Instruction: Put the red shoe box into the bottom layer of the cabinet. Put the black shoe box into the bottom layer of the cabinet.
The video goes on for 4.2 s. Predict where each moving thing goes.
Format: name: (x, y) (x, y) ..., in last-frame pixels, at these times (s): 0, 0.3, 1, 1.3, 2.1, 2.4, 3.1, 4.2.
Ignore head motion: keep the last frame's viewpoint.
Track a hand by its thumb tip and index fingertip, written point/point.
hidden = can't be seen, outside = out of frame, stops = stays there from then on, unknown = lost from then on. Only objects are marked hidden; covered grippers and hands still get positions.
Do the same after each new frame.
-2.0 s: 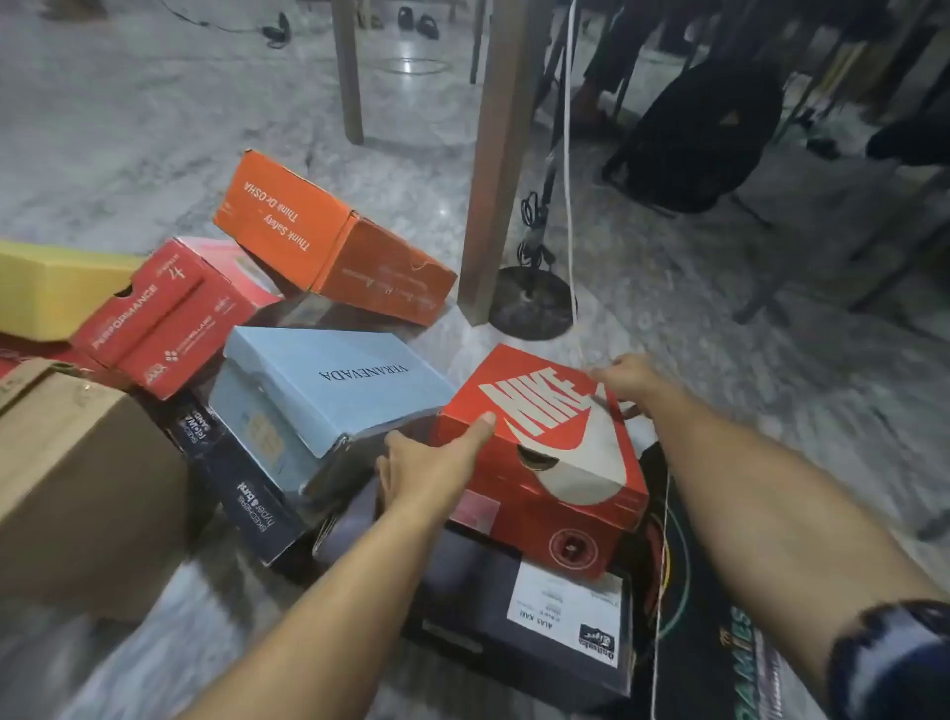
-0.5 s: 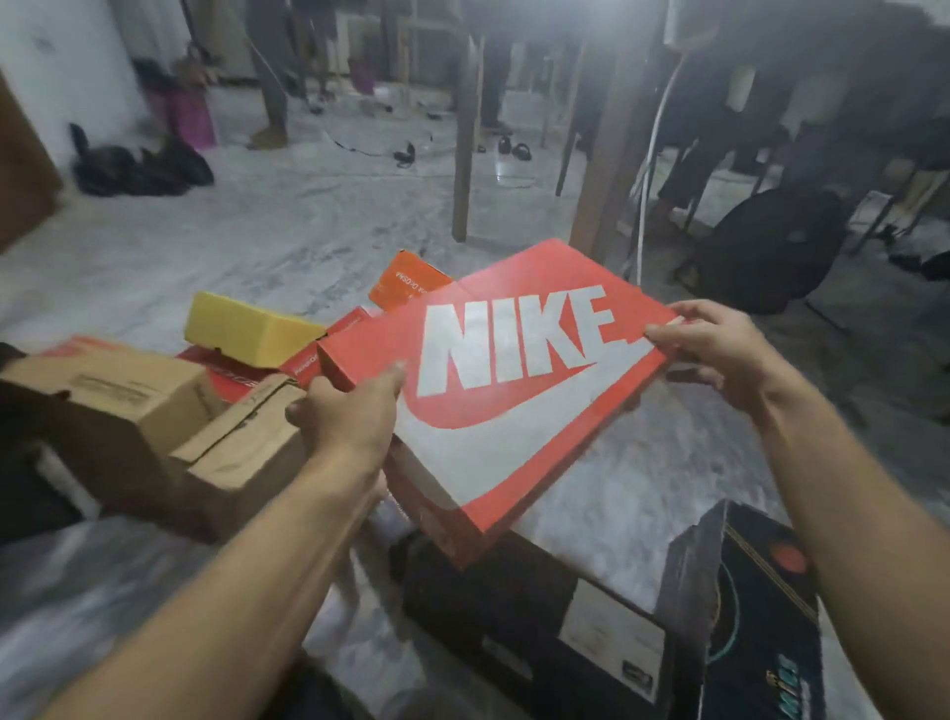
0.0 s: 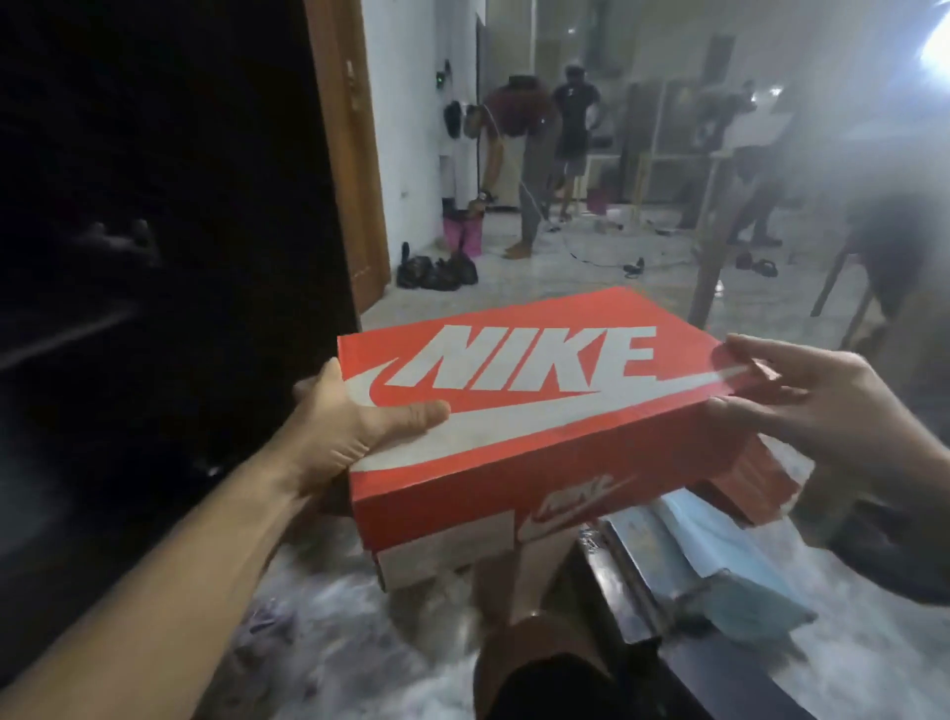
red Nike shoe box: (542, 423) (263, 457) (41, 531) (36, 566) (23, 548) (7, 538) outside outside
left hand: (454, 416)/(424, 366) (220, 492)/(231, 393) outside (32, 646)/outside (18, 633)/outside outside (151, 532)/(124, 518) outside/(899, 692)
right hand: (713, 414)/(717, 334) (504, 421)/(515, 361) (239, 465)/(251, 418) (201, 503)/(206, 463) (114, 555)/(101, 515) (125, 552)/(84, 505) (226, 511)/(226, 487) outside

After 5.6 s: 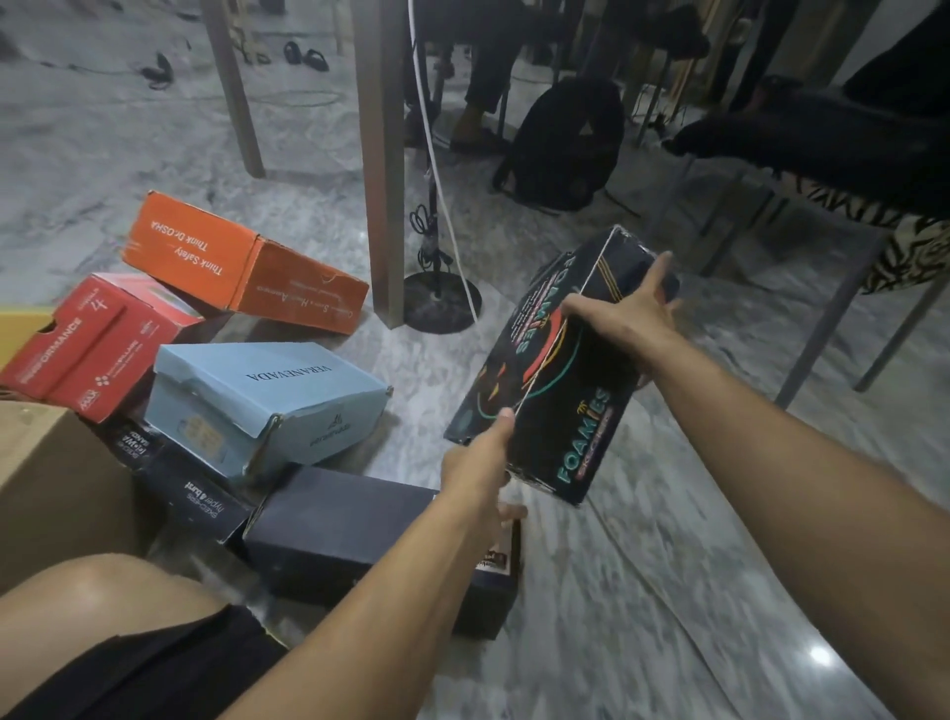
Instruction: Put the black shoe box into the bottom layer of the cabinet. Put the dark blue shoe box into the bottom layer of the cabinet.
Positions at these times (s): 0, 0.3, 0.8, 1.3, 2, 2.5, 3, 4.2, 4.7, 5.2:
black Foamies shoe box: (557, 364) (453, 378) (367, 334) outside hidden hidden hidden hidden hidden hidden
left hand: (513, 410)/(508, 437) (404, 398)/(385, 404) (283, 364)/(247, 343) outside unknown
right hand: (558, 308)/(668, 252) (478, 322)/(580, 284) (481, 257)/(525, 240) (137, 259)/(203, 174) unknown

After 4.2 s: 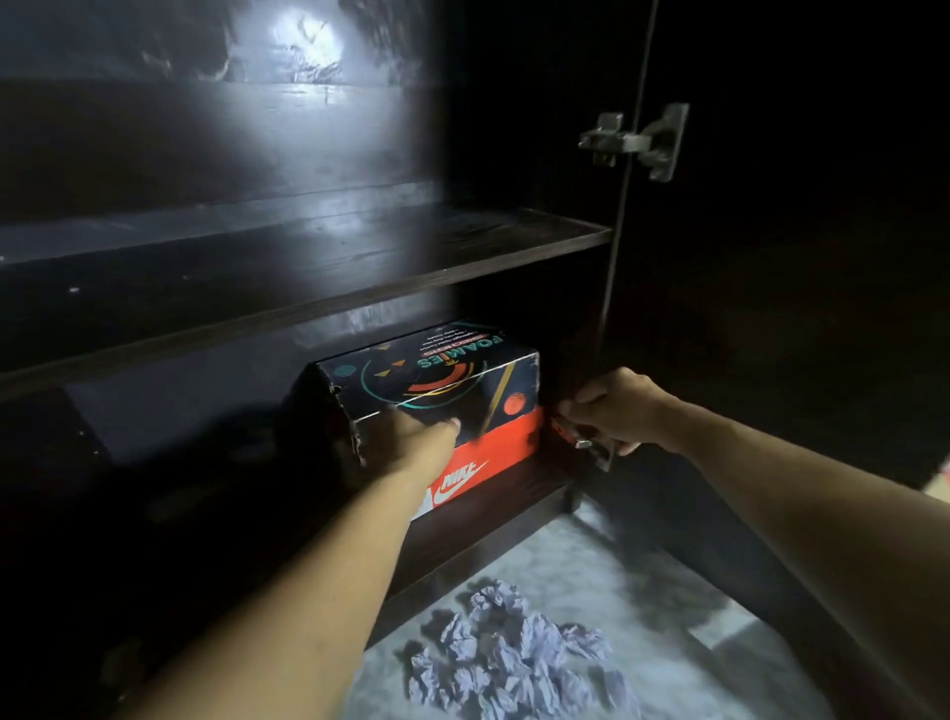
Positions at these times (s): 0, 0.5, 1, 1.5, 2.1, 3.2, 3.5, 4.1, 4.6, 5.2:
dark blue Onitsuka Tiger shoe box: hidden hidden hidden hidden hidden hidden hidden outside (491, 409) (432, 353)
left hand: (463, 410)/(407, 410) outside unknown
right hand: (559, 407)/(569, 412) outside unknown

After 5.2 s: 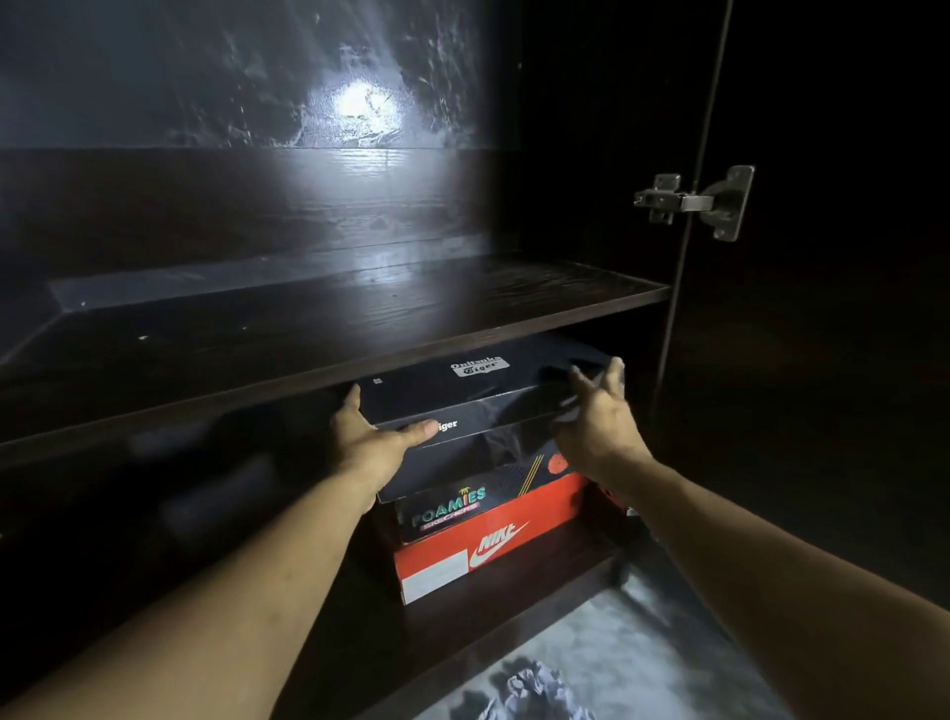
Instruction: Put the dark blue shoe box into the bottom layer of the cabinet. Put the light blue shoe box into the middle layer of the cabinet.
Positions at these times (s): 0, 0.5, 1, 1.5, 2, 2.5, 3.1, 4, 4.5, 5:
left hand: (435, 426)/(359, 385) (391, 454)/(391, 385) (419, 445)/(395, 372) (624, 599)/(578, 528) unknown
right hand: (565, 425)/(574, 366) (526, 428)/(529, 352) (535, 443)/(551, 360) (806, 569)/(789, 489) unknown

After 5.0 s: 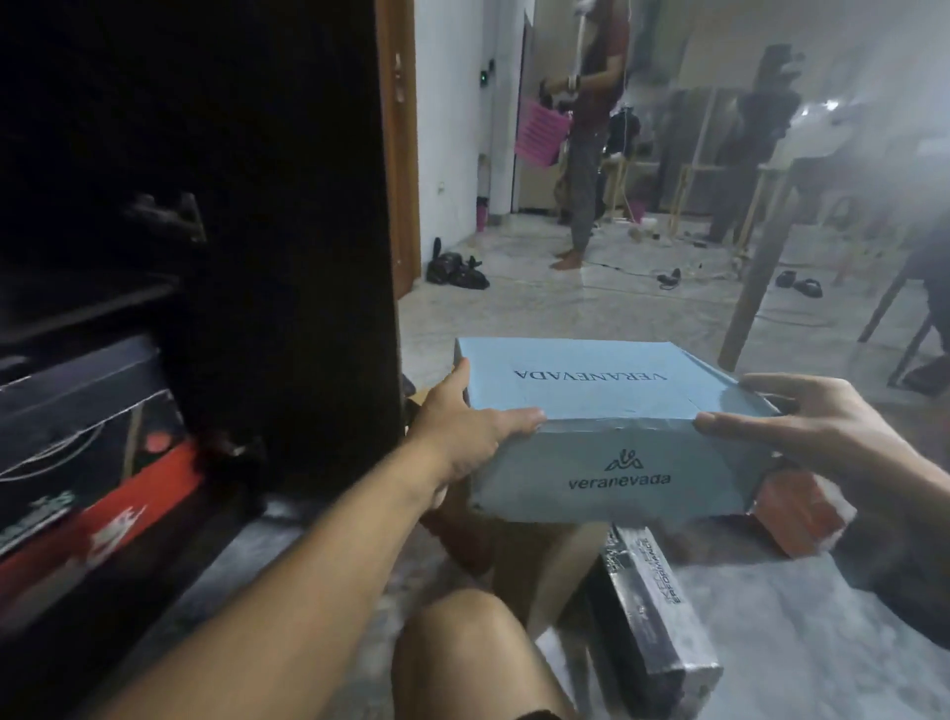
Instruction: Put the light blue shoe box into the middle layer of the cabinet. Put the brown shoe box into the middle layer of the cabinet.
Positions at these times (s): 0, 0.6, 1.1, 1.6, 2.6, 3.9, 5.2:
light blue Veranevada shoe box: (609, 430) (258, 411) (120, 309) (25, 287) (26, 253) hidden hidden
left hand: (546, 418)/(521, 375) (124, 419)/(77, 361) outside outside (14, 258)/outside (604, 504)/(569, 487) (659, 518)/(649, 502)
right hand: (702, 425)/(711, 393) (313, 386)/(340, 364) (175, 280)/(226, 247) (67, 234)/(142, 216) (104, 293)/(57, 261) (639, 483)/(640, 470) (684, 515)/(688, 510)

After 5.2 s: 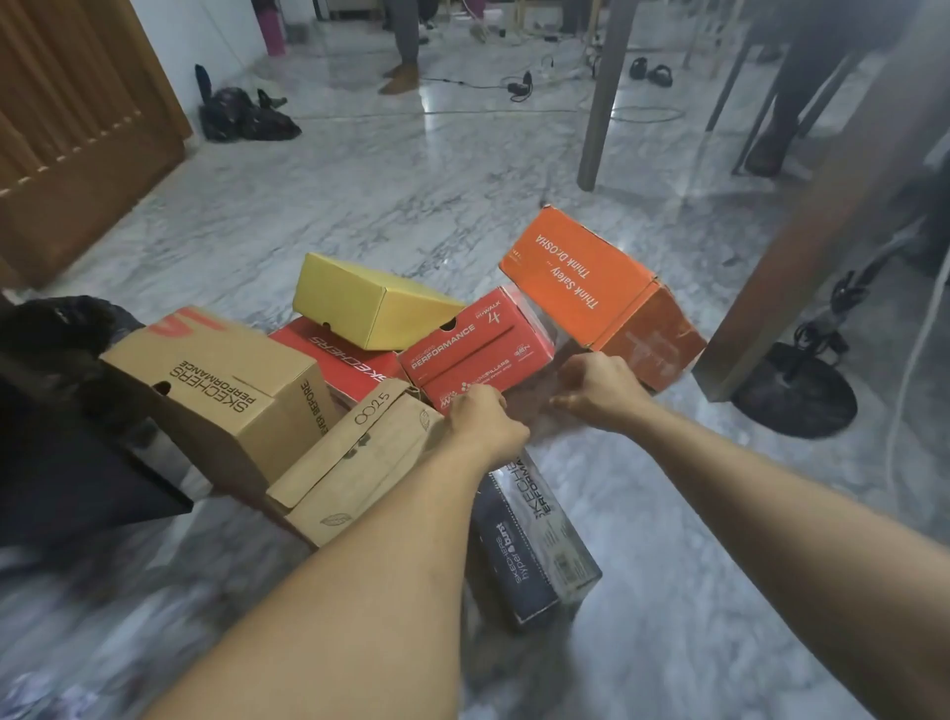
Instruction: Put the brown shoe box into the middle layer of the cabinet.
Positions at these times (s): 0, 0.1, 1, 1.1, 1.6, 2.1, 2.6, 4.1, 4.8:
plain brown shoe box marked 0025: (361, 460) (361, 460) (383, 483) (382, 488) (364, 527) (150, 582) hidden hidden hidden
left hand: (520, 423)/(508, 400) (523, 423)/(515, 399) (343, 427)/(301, 423) (334, 471)/(299, 464) (314, 502)/(308, 517) outside/(0, 625) unknown
right hand: (554, 401)/(559, 390) (543, 411)/(554, 397) (453, 384)/(444, 376) (426, 387)/(425, 366) (397, 480)/(383, 414) (214, 546)/(161, 413) unknown

